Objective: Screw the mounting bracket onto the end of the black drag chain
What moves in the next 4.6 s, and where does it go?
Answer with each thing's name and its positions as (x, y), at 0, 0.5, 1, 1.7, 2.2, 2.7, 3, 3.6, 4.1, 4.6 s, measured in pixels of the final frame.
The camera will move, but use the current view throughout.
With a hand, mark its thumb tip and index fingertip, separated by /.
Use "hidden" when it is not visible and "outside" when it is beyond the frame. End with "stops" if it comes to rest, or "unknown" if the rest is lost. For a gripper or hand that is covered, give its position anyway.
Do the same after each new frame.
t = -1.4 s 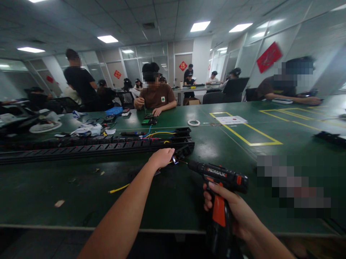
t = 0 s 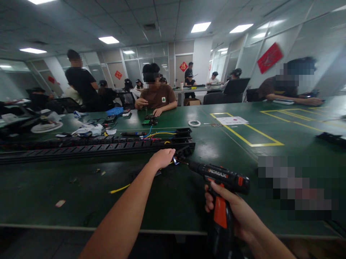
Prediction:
black and orange cordless drill: (219, 184) (219, 184) (219, 184) (219, 184) (219, 184) (213, 171) (211, 169) (210, 168) (210, 164) (210, 162)
right hand: (211, 183)/(207, 188) (211, 183)/(205, 187) (211, 183)/(205, 186) (211, 184)/(205, 186) (210, 183)/(205, 186) (203, 172)/(202, 177) (201, 173)/(198, 170) (200, 174)/(199, 174) (203, 173)/(200, 171) (204, 167)/(203, 169)

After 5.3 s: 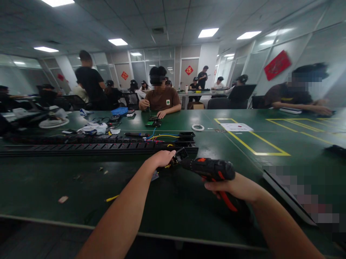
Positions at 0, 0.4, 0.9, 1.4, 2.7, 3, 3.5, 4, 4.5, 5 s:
right hand: (205, 186)/(204, 181) (202, 182)/(202, 183) (208, 179)/(202, 176) (210, 180)/(204, 179) (210, 180)/(205, 179) (211, 179)/(201, 173) (220, 172)/(203, 173) (260, 170)/(205, 168) (236, 155)/(250, 167) unknown

